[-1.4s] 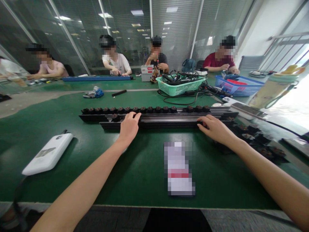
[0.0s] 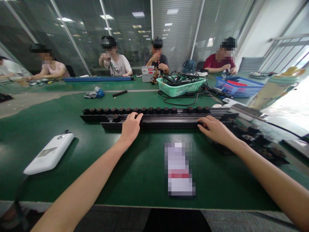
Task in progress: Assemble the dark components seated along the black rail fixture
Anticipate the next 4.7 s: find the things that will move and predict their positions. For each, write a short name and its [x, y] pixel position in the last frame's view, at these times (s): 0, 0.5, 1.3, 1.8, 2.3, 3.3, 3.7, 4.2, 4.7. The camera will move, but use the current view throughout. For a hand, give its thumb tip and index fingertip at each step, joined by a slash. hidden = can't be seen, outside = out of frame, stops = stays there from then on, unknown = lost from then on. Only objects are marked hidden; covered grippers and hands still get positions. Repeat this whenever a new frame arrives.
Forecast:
small black socket component: [137, 117] [138, 117] [139, 117] [139, 117] [140, 117] [142, 117] stops
left hand: [136, 121]/[142, 114] [137, 120]/[143, 115] [141, 119]/[144, 115] [141, 119]/[145, 115] [142, 119]/[145, 115] [141, 120]/[147, 115] stops

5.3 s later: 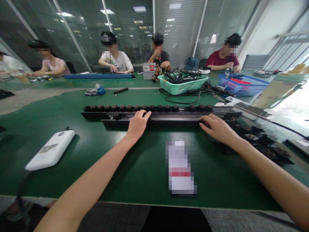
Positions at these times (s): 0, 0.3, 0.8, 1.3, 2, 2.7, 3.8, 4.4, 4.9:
small black socket component: [145, 115] [146, 115] [147, 115] [147, 115] [150, 115] [152, 115] [153, 115] stops
left hand: [145, 118]/[150, 113] [145, 118]/[150, 113] [146, 118]/[151, 113] [148, 117]/[152, 112] [149, 118]/[148, 115] [151, 118]/[150, 114] [151, 118]/[151, 115] [152, 118]/[153, 115] [154, 119]/[155, 115]

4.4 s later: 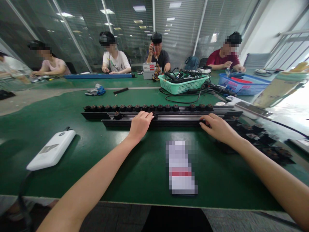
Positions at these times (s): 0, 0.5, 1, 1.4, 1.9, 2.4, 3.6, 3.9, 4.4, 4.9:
small black socket component: [154, 115] [156, 115] [157, 116] [157, 115] [158, 115] [159, 116] [160, 116] stops
left hand: [152, 118]/[153, 115] [155, 118]/[155, 115] [154, 119]/[156, 115] [155, 120]/[156, 114] [155, 120]/[157, 115] [156, 121]/[158, 115] [156, 121]/[160, 115] stops

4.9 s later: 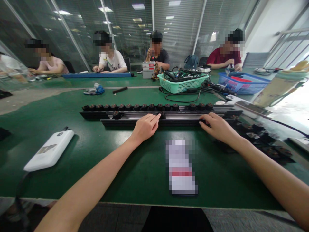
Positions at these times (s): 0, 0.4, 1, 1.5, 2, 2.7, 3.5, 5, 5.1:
small black socket component: [162, 115] [163, 115] [163, 115] [163, 115] [164, 115] [165, 115] [167, 115] stops
left hand: [157, 122]/[161, 116] [158, 122]/[162, 116] [160, 122]/[162, 116] [159, 123]/[161, 115] [160, 123]/[162, 115] [162, 124]/[163, 115] [164, 127]/[166, 115] [165, 129]/[166, 116] [166, 129]/[166, 116]
right hand: [200, 123]/[199, 121] [201, 123]/[199, 120] [200, 123]/[199, 121] [200, 123]/[199, 120] [200, 123]/[199, 120] [200, 123]/[199, 121] [200, 122]/[199, 121] [168, 118]/[169, 114] [167, 118]/[167, 113]

